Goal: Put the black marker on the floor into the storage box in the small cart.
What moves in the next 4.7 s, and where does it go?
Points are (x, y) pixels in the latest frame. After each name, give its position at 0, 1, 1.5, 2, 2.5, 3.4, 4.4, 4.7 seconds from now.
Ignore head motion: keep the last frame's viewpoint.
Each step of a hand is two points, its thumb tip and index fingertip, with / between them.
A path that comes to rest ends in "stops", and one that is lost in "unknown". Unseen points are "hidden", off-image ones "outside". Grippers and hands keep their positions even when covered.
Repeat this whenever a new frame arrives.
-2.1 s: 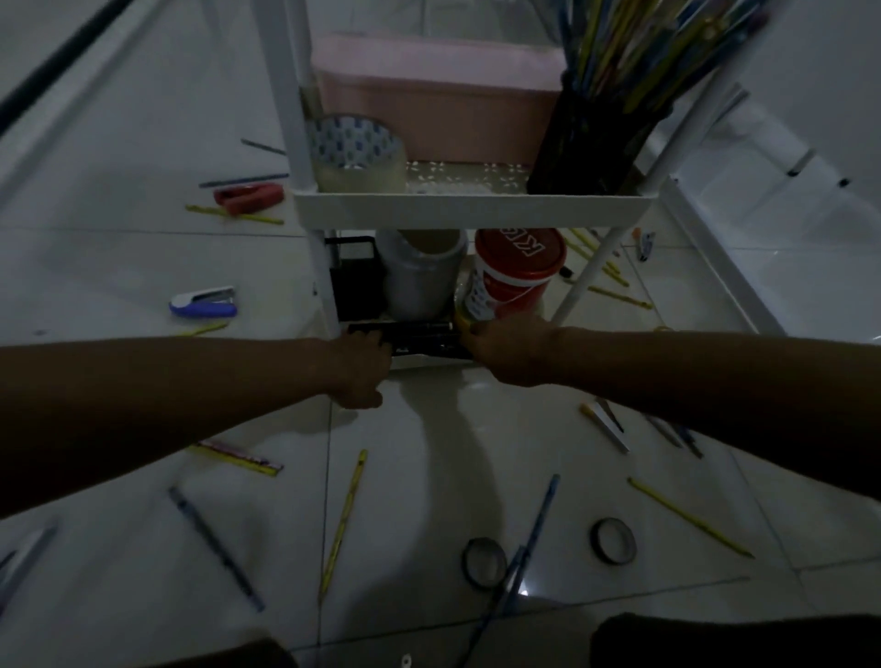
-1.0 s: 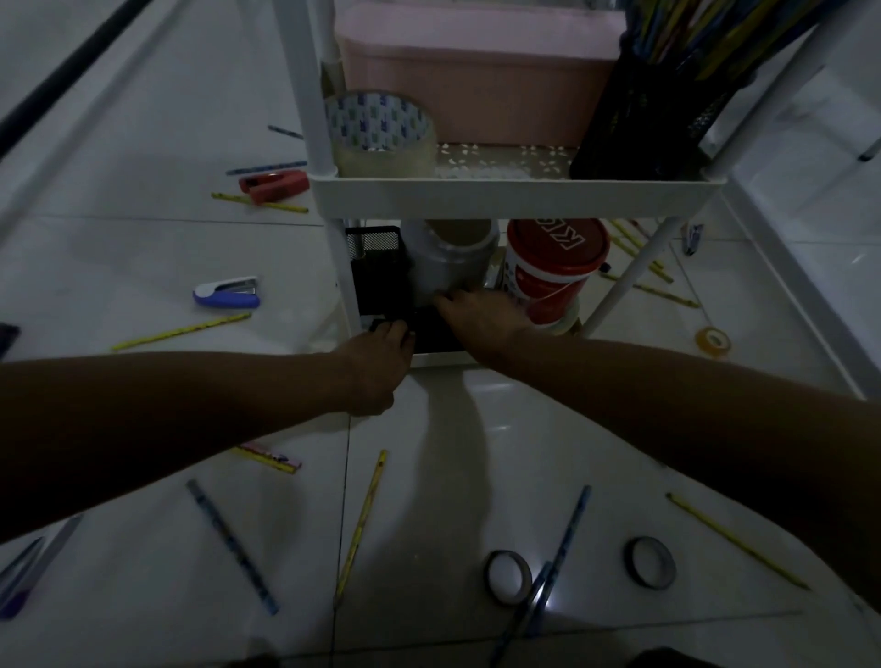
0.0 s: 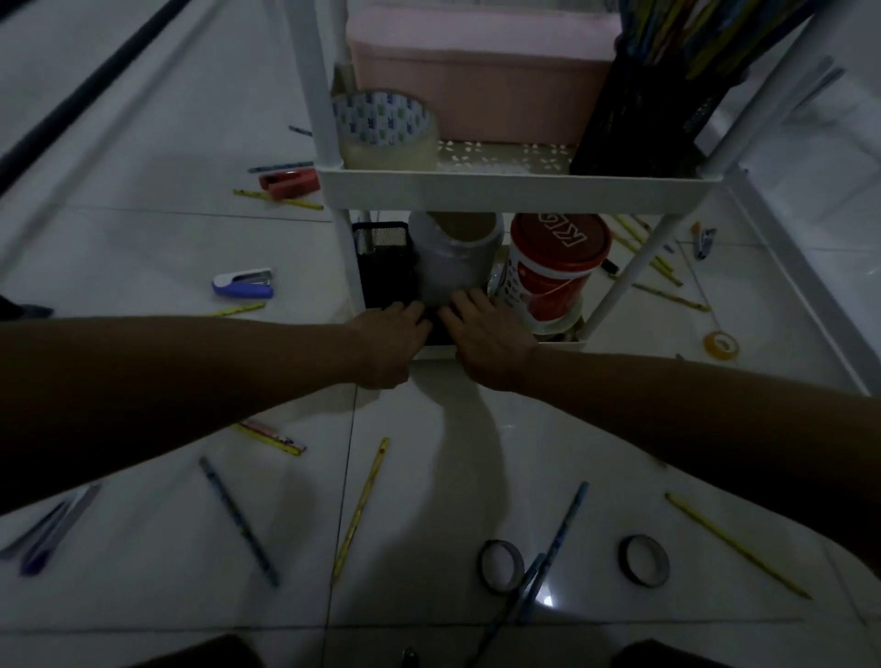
black marker: hidden hidden (351, 157) (351, 157) (351, 157) (353, 161) (214, 276) (213, 345)
left hand: (411, 366)/(423, 326) (260, 402)/(249, 380) (213, 297)/(206, 281) (253, 232)/(254, 215) (325, 183)/(329, 166) (343, 183)/(339, 177) (179, 259)/(186, 269) (177, 333)/(177, 335)
right hand: (456, 340)/(446, 313) (336, 421)/(314, 381) (277, 341)/(276, 302) (268, 297)/(293, 267) (264, 290)/(293, 261) (266, 295)/(295, 261) (219, 298)/(230, 270) (229, 366)/(248, 356)

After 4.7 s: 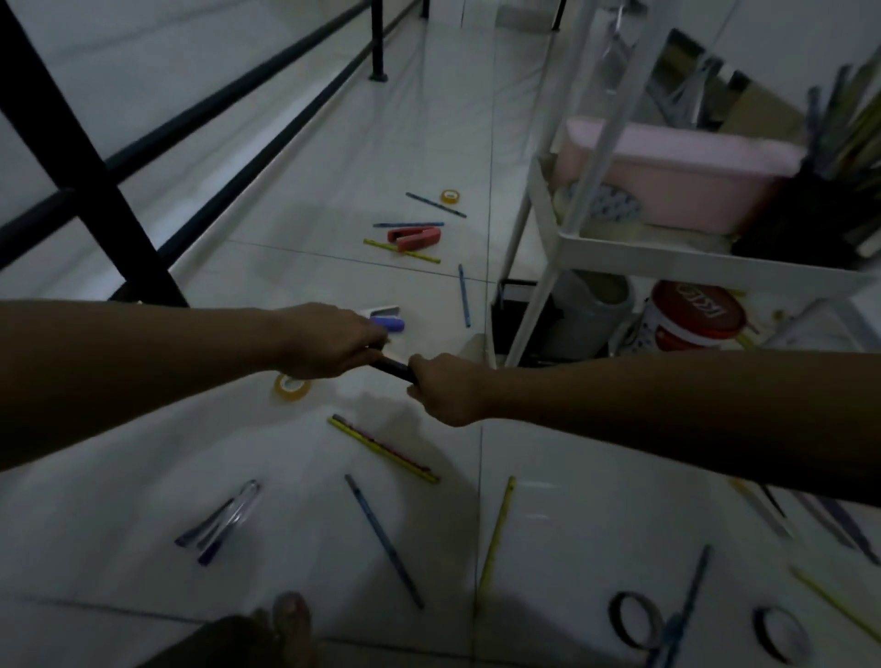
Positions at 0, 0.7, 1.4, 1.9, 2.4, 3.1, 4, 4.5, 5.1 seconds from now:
black marker: (392, 368) (595, 416) hidden hidden hidden hidden hidden hidden hidden
black marker: (701, 328) (701, 328) (701, 328) (701, 328) (701, 328) (701, 328) (701, 328) (701, 328) (778, 348)
left hand: (382, 353)/(373, 355) (537, 426)/(510, 411) (499, 440)/(528, 401) (503, 440)/(532, 408) (525, 434)/(551, 406) (686, 477)/(718, 454) (729, 401)/(730, 380) (729, 349)/(711, 327) (745, 357)/(751, 354)
right hand: (406, 387)/(415, 382) (630, 426)/(622, 401) (578, 382)/(568, 358) (571, 369)/(555, 338) (590, 389)/(582, 365) (814, 477)/(815, 464) (786, 443)/(775, 403) (747, 424)/(732, 389) (746, 412)/(761, 377)

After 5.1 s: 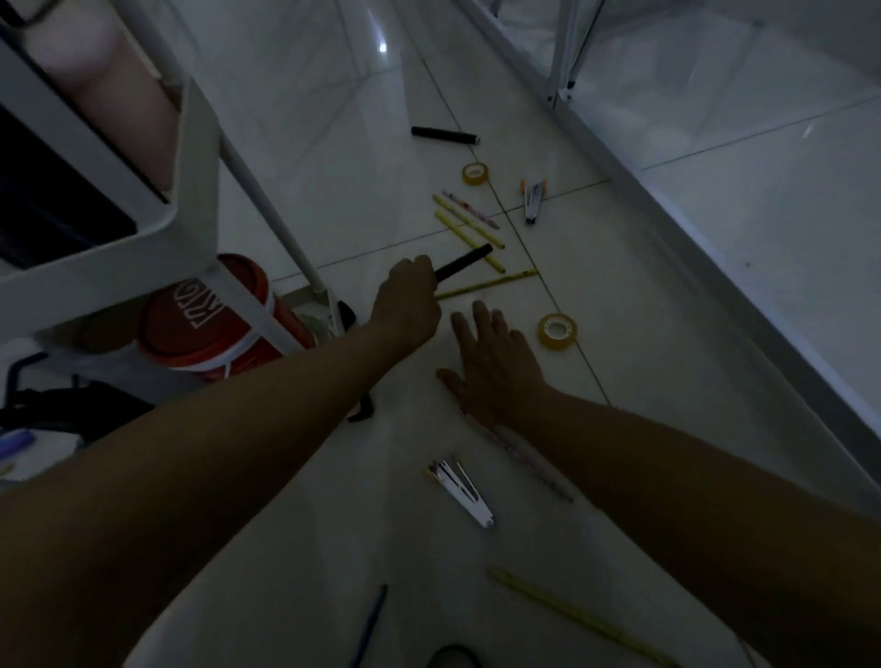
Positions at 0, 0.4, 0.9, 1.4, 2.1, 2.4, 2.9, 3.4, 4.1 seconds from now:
black marker: (460, 263) (424, 373) (252, 480) hidden hidden hidden hidden hidden hidden
left hand: (420, 295)/(430, 286) (382, 382)/(385, 388) (72, 603)/(128, 509) (68, 568)/(88, 486) (138, 552)/(163, 491) (280, 541)/(319, 491) (468, 337)/(468, 299) (488, 226)/(482, 204) (501, 147)/(482, 128)
right hand: (441, 366)/(458, 307) (453, 374)/(455, 347) (257, 492)/(278, 434) (146, 445)/(144, 416) (230, 487)/(223, 443) (435, 484)/(436, 417) (519, 315)/(534, 283) (495, 259)/(523, 214) (494, 261)/(517, 226)

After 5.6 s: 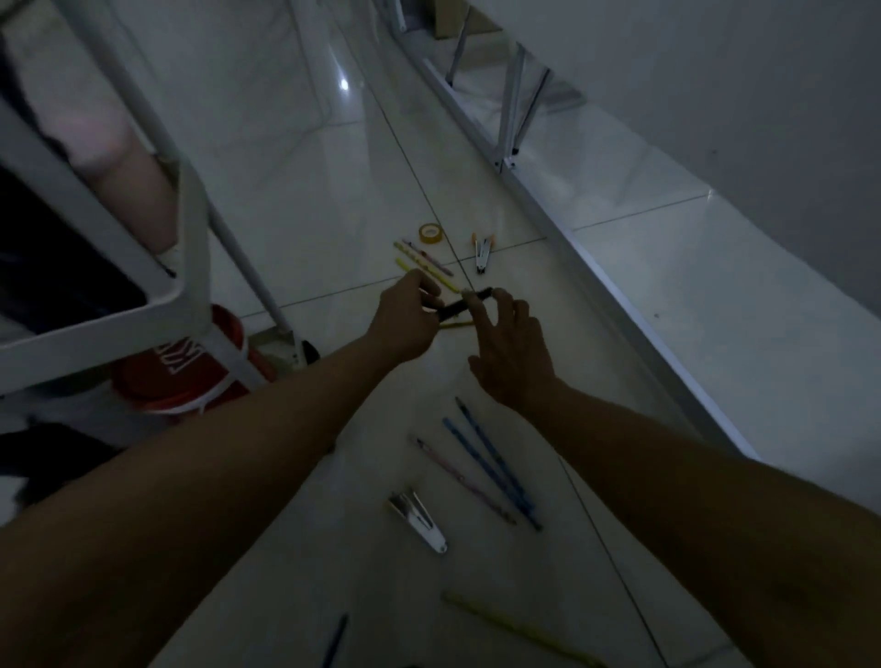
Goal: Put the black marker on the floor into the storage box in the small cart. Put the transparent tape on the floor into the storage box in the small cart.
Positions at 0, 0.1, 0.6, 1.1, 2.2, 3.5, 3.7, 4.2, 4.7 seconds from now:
black marker: (464, 303) (463, 325) (341, 442) (174, 538) hidden hidden hidden hidden hidden
thin dark-rimmed transparent tape roll: outside outside outside outside outside outside (404, 666) (241, 542) outside
left hand: (433, 314)/(434, 297) (435, 329)/(432, 309) (313, 466)/(314, 430) (108, 609)/(157, 538) outside/(35, 577) outside/(287, 634) outside/(301, 665) outside/(290, 612) (134, 596)/(175, 497)
right hand: (471, 358)/(472, 291) (472, 361)/(470, 296) (368, 449)/(382, 425) (207, 553)/(221, 497) (129, 492)/(104, 462) outside/(382, 618) outside/(376, 594) (226, 581)/(230, 501) outside

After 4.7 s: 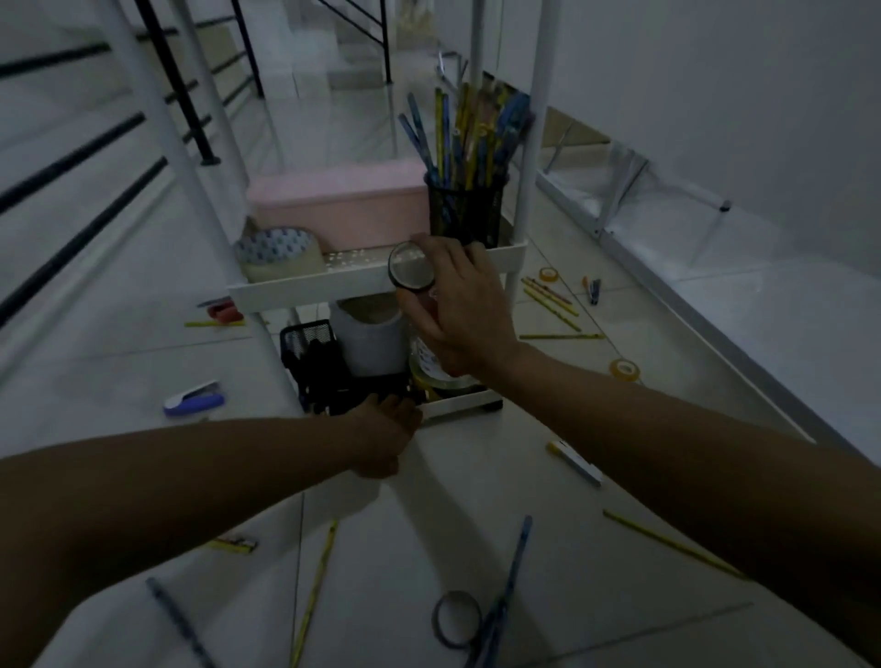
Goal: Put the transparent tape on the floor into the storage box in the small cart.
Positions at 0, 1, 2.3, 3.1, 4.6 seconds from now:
thin dark-rimmed transparent tape roll: (412, 267) hidden (396, 260) hidden hidden
thin dark-rimmed transparent tape roll: (457, 618) (457, 618) (452, 358) (366, 238) hidden
left hand: (397, 462)/(419, 404) (412, 428)/(424, 348) (462, 386)/(461, 323) (391, 255)/(353, 226) (381, 293)/(362, 274)
right hand: (403, 284)/(418, 244) (462, 442)/(462, 413) (454, 382)/(466, 330) (390, 299)/(398, 239) (393, 298)/(408, 253)

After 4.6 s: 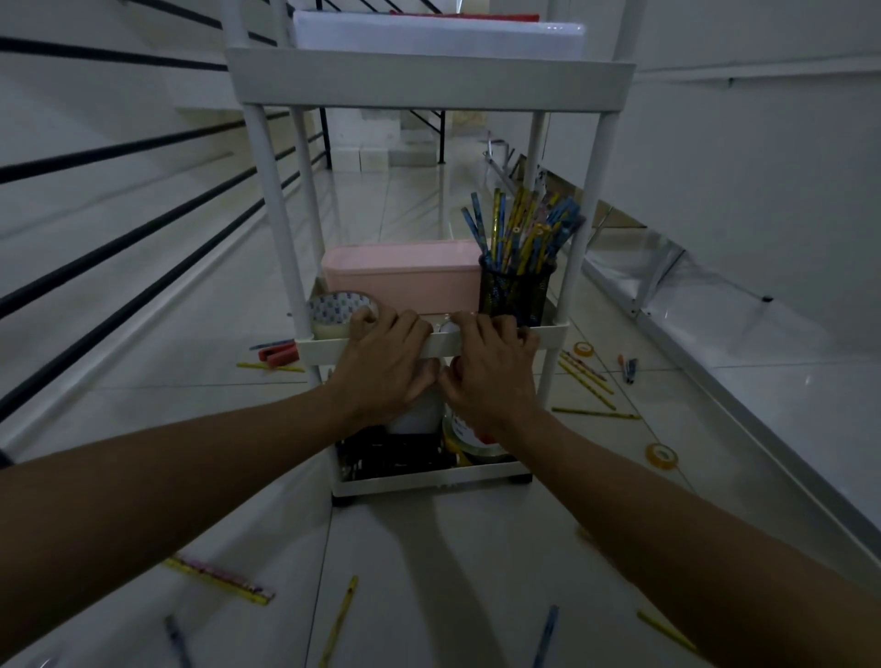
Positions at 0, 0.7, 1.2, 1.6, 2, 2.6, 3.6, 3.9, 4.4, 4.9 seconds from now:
small yellowish tape roll: hidden hidden hidden hidden (115, 522) (128, 536) (345, 400) (422, 347) (441, 320) (439, 323)
left hand: (432, 360)/(415, 340) (439, 362)/(422, 334) (379, 460)/(382, 443) (236, 533)/(241, 514) (147, 578)/(162, 534) (111, 551)/(144, 514) (362, 435)/(344, 393) (421, 375)/(404, 328) (406, 393)/(405, 336) (407, 392)/(401, 336)
right hand: (442, 365)/(459, 325) (453, 361)/(462, 316) (389, 468)/(393, 453) (299, 528)/(299, 520) (222, 548)/(236, 533) (229, 530)/(240, 527) (343, 401)/(342, 391) (411, 354)/(427, 323) (429, 314)/(460, 285) (451, 319)/(459, 327)

